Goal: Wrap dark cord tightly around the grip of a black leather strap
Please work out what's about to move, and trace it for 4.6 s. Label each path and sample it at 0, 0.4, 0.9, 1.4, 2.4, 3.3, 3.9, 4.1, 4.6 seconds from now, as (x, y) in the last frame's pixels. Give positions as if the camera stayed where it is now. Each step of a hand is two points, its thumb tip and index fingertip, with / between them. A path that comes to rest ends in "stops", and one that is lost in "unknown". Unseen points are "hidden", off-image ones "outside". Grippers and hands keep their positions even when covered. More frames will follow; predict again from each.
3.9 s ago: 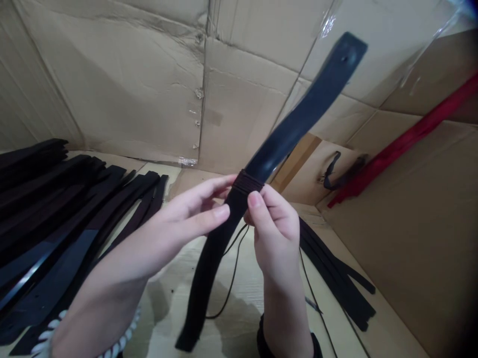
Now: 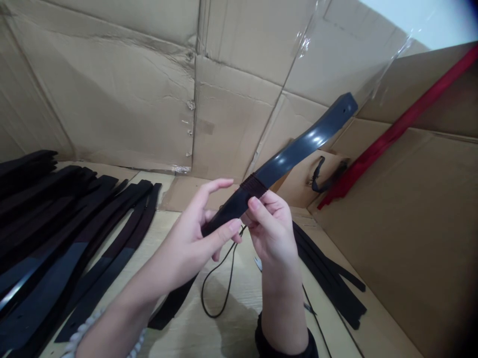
black curved strap: (245, 196) (237, 191) (239, 191) (239, 201) (231, 194) (261, 180) (271, 189) stops
dark cord: (249, 204) (248, 200) (248, 201) (245, 209) (240, 205) (262, 196) (268, 200) stops
left hand: (240, 220)/(233, 189) (224, 199)/(231, 221) (231, 212)/(221, 207) (232, 211)/(229, 225) (222, 200)/(232, 219) (231, 209)/(222, 232) (234, 220)/(228, 237) (236, 220)/(222, 232) (226, 222)/(227, 222)
right hand: (247, 198)/(244, 198) (243, 191)/(244, 200) (246, 193)/(249, 207) (241, 204)/(239, 198) (238, 198)/(232, 199) (276, 183)/(258, 186) (271, 191)/(258, 187) (269, 197)/(259, 184) (273, 192)/(254, 182)

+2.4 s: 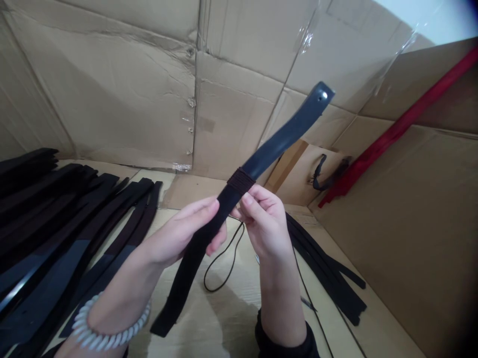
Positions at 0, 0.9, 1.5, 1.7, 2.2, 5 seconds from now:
black curved strap: (234, 191) (264, 178) (273, 187) (273, 183) (271, 186) (170, 266)
dark cord: (243, 202) (265, 193) (270, 198) (273, 198) (272, 198) hidden
left hand: (224, 198)/(235, 217) (234, 206)/(224, 230) (236, 217)/(231, 234) (238, 218)/(224, 229) (229, 220)/(229, 220) (139, 273)/(132, 259)
right hand: (241, 195)/(235, 197) (279, 180)/(261, 183) (274, 188)/(260, 184) (272, 194)/(262, 182) (276, 190)/(257, 179) unknown

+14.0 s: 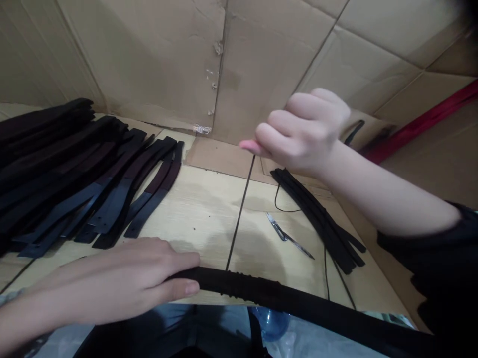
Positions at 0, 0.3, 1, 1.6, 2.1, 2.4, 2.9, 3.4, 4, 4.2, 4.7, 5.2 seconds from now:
black curved strap: hidden (239, 260) (168, 154) (192, 186) (200, 200) (200, 198) (215, 206) (224, 217) (222, 210) (222, 211) (238, 224) (229, 220)
dark cord: (240, 213) (224, 213) (218, 209) (227, 220) (233, 234) (234, 236) (240, 241) (241, 249) (232, 241) (232, 242) (247, 266) (237, 261)
right hand: (235, 149)/(280, 147) (234, 161)/(253, 167) (255, 240)/(270, 256) (263, 232)/(273, 255) (268, 243)/(281, 266) (266, 250)/(274, 270) (266, 256)/(275, 275) (261, 262)/(267, 282) (252, 253)/(261, 276) (248, 251)/(261, 272) (265, 291)/(271, 315) (247, 285)/(250, 305)

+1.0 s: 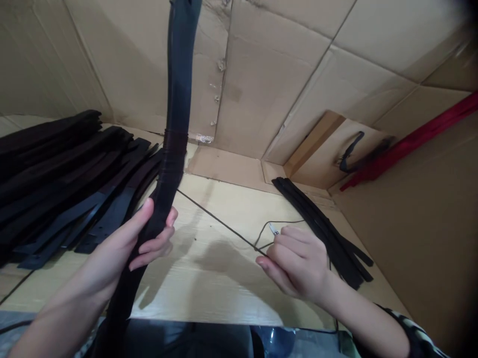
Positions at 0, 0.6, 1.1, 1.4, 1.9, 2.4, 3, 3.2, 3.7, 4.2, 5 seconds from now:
black curved strap: (173, 167) (194, 198) (203, 213) (203, 210) (217, 218) (226, 229) (224, 223) (224, 224) (240, 237) (231, 231) (226, 234)
dark cord: (220, 222) (229, 232) (236, 247) (237, 250) (243, 255) (243, 263) (235, 254) (234, 255) (249, 282) (240, 276) (230, 263)
left hand: (160, 201)/(175, 229) (174, 218)/(198, 232) (201, 261)/(208, 248) (207, 254)/(204, 246) (193, 260)/(207, 262) (199, 250)/(211, 251) (181, 248)/(203, 258) (183, 256)/(206, 257) (213, 283)/(214, 249) (224, 274)/(231, 261) (212, 260)/(222, 278)
right hand: (258, 255)/(274, 272) (266, 247)/(277, 271) (271, 258)/(286, 284) (269, 266)/(279, 287) (270, 272)/(279, 293) (265, 278)/(271, 300) (255, 267)/(265, 293) (251, 265)/(264, 289) (268, 310)/(276, 339) (250, 303)/(254, 326) (232, 274)/(228, 241)

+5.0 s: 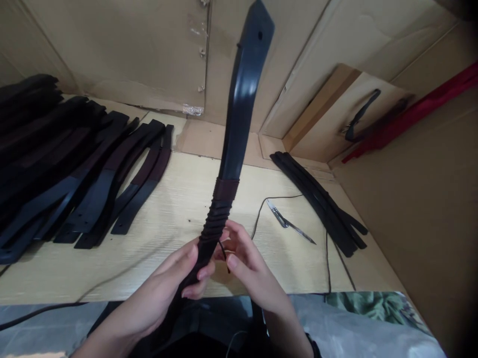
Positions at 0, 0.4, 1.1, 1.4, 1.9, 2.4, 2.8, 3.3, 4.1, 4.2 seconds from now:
black curved strap: (217, 216) (225, 223) (230, 225) (231, 226) (237, 229) (239, 231) (242, 234) (238, 234) (230, 242) (227, 242)
dark cord: (223, 247) (222, 235) (229, 232) (230, 232) (237, 232) (242, 228) (249, 223) (245, 221) (237, 228) (233, 228)
left hand: (202, 245)/(215, 262) (211, 249)/(218, 268) (214, 251)/(212, 284) (211, 253)/(211, 291) (212, 259)/(212, 293) (217, 260)/(216, 292) (219, 262)/(230, 281) (215, 261)/(235, 264) (209, 269)/(231, 280) (208, 270)/(232, 280)
right hand: (226, 258)/(221, 223) (205, 260)/(220, 211) (213, 253)/(230, 221) (214, 252)/(229, 223) (221, 251)/(233, 218) (224, 255)/(238, 224) (234, 235)/(245, 213) (232, 239)/(239, 213) (237, 252)/(230, 256) (234, 253)/(224, 251)

